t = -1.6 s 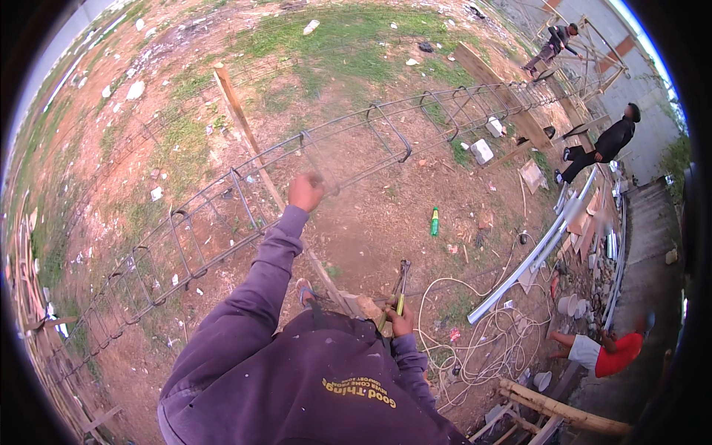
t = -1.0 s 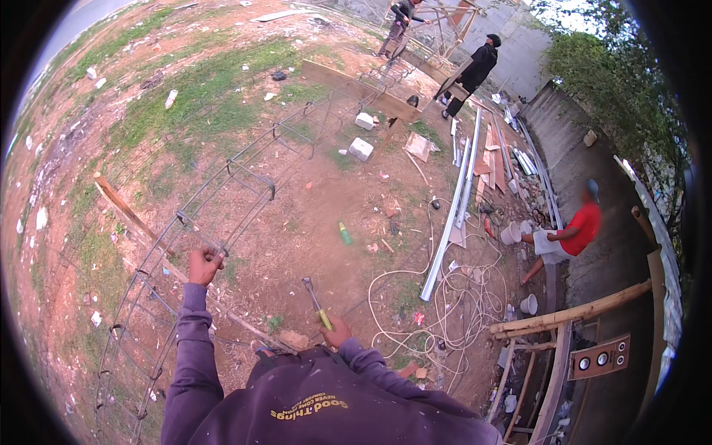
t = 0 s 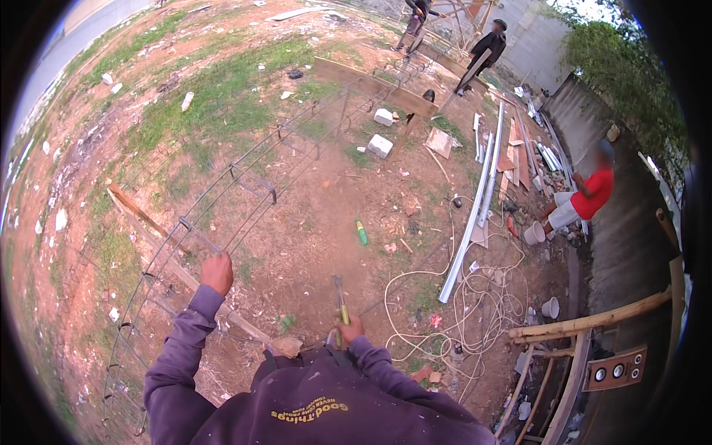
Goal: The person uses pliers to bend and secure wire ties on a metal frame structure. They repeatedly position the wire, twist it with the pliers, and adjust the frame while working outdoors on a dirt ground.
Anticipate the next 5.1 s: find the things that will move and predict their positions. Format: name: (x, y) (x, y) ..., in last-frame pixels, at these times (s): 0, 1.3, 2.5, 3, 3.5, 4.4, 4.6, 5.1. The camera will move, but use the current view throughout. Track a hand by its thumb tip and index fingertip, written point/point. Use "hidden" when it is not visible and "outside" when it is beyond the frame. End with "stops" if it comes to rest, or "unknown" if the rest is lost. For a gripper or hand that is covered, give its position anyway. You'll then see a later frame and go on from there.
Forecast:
yellow-handled pliers: (342, 303) (384, 311) (391, 293) (398, 280) (422, 255) (439, 135) (428, 96) (406, 103)
long rebar cage frame: (239, 206) (328, 120) stops
left hand: (225, 264)/(224, 263) (267, 237)/(269, 231) (233, 336)/(229, 339) (331, 156)/(316, 162) (416, 164)/(406, 169) (401, 132)/(394, 134) (401, 132)/(395, 134) (409, 124)/(403, 128)
right hand: (335, 324)/(335, 316) (375, 326)/(378, 319) (397, 302)/(397, 301) (396, 285)/(397, 290) (417, 257)/(421, 259) (437, 129)/(436, 130) (428, 94)/(427, 95) (404, 101)/(408, 99)

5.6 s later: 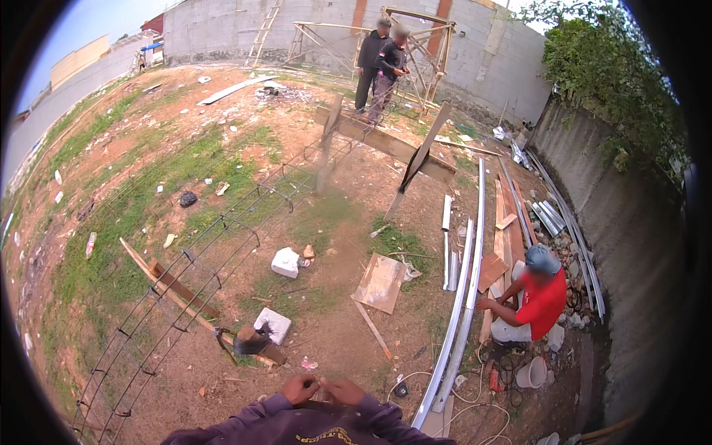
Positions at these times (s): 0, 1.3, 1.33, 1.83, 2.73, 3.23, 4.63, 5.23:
thin tie wire: (319, 384) (387, 259) (386, 259) (387, 232) (390, 222) (401, 235) (388, 236) (391, 236)
left hand: (320, 388)/(316, 387) (369, 238)/(371, 239) (367, 234)/(369, 235) (388, 215)/(390, 219) (395, 213)/(394, 211) (403, 225)/(400, 225) (386, 225)/(382, 225) (388, 231)/(386, 232)
right hand: (319, 380)/(324, 397) (397, 248)/(390, 262) (394, 251)/(388, 264) (388, 233)/(382, 251) (389, 222)/(386, 235) (403, 234)/(396, 247) (393, 234)/(389, 241) (394, 235)/(389, 240)

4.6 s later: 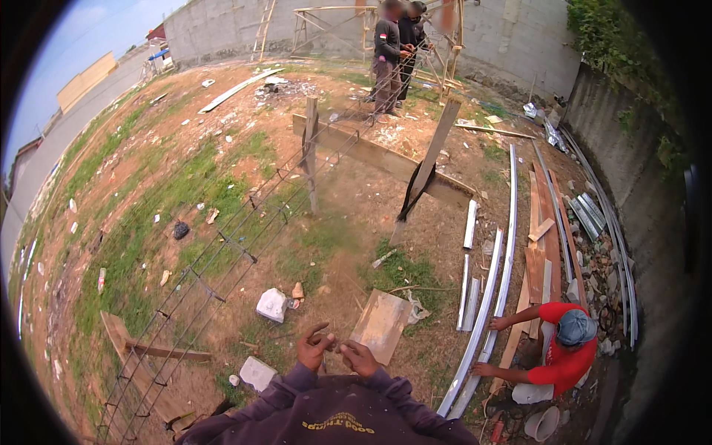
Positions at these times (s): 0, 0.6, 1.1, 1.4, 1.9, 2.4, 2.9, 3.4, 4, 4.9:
thin tie wire: (336, 347) (338, 348) (345, 368) (359, 337) (204, 216) (270, 212) (335, 195) (354, 188) (368, 189) (368, 209)
left hand: (330, 336)/(330, 329) (333, 343)/(335, 338) (240, 317)/(241, 315) (212, 307)/(214, 303) (96, 123)/(94, 114) (145, 145)/(148, 134) (234, 134)/(235, 129) (353, 177)/(354, 181) (314, 186)/(308, 186) (313, 174)/(294, 172)
right hand: (342, 345)/(338, 351) (341, 349)/(336, 354) (347, 370)/(346, 372) (363, 336)/(361, 342) (214, 199)/(214, 214) (270, 210)/(269, 216) (340, 194)/(333, 198) (353, 191)/(350, 194) (364, 189)/(364, 194) (365, 206)/(365, 211)

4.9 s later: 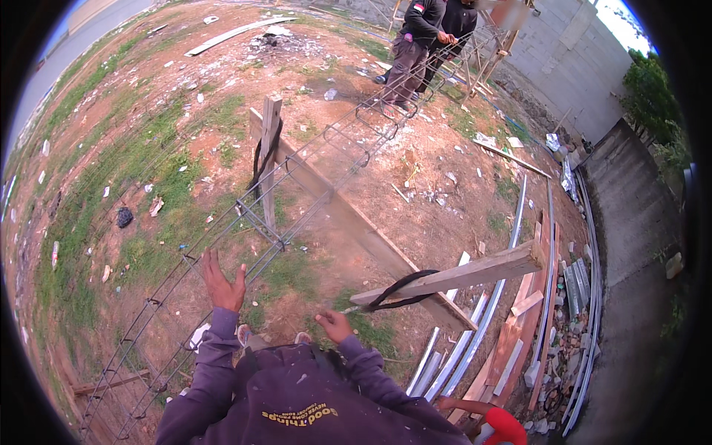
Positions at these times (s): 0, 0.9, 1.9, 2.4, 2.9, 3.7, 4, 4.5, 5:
thin tie wire: (320, 317) (341, 331) (335, 334) (322, 330) (307, 325) (266, 352) (280, 359) (282, 342) (278, 352)
long rebar cage frame: (150, 356) (150, 356) (150, 356) (150, 356) (150, 356) (150, 356) (150, 356) (110, 397) (128, 384)
left hand: (240, 266)/(213, 252) (264, 218)/(267, 225) (340, 297)/(346, 262) (385, 399)/(384, 360) (226, 318)/(216, 295) (194, 320)/(200, 325) (180, 326)/(174, 325) (134, 344)/(124, 341) (130, 343)/(122, 337)
right hand: (316, 317)/(316, 316) (337, 329)/(340, 328) (331, 335)/(334, 333) (317, 337)/(319, 333) (301, 327)/(305, 324) (261, 354)/(267, 353) (273, 358)/(278, 360) (275, 344)/(281, 343) (271, 352)/(276, 349)

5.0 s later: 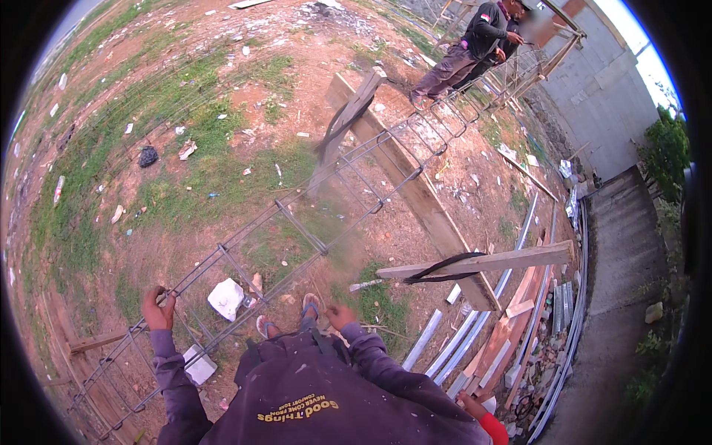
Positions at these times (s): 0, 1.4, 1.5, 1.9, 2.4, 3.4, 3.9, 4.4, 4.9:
thin tie wire: (332, 311) (369, 213) (370, 213) (323, 253) (262, 319) outside outside outside hidden
long rebar cage frame: (167, 345) (226, 275) (228, 272) (223, 283) (155, 299) stops
left hand: (171, 294)/(161, 287) (294, 241)/(293, 247) (295, 241)/(293, 246) (317, 249)/(309, 232) (252, 333)/(251, 331) outside outside outside unknown
right hand: (326, 311)/(328, 309) (368, 210)/(367, 213) (371, 209)/(373, 210) (329, 253)/(326, 255) (268, 325)/(268, 322) outside outside outside unknown

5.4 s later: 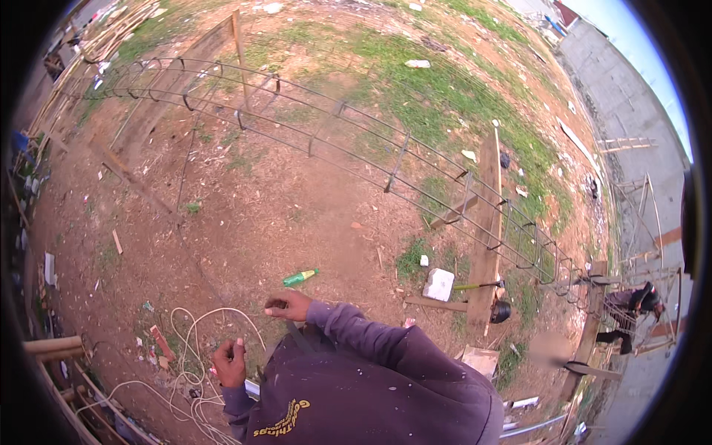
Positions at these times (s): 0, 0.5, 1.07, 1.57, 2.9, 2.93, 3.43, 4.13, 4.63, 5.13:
yellow-handled pliers: (478, 286) (489, 285) (501, 288) hidden (124, 144) stops
thin tie wire: (237, 346) (216, 253) (219, 271) (182, 311) (70, 183) (69, 175) (73, 139) (104, 99) (97, 102) (103, 90)
long rebar cage frame: (395, 167) (395, 167) (395, 167) (395, 167) (395, 167) (395, 167) (395, 167) (395, 167) (395, 167) (113, 81)
left hand: (241, 341)/(242, 354) (224, 252)/(217, 245) (228, 270)/(222, 275) (186, 304)/(186, 315) (69, 182)/(69, 190) (68, 172)/(68, 181) (73, 129)/(72, 136) (79, 117)/(83, 117) (91, 99)/(93, 99) (104, 96)/(105, 101)
right hand: (276, 313)/(278, 308) (469, 276)/(484, 286) (499, 282)/(497, 292) unknown

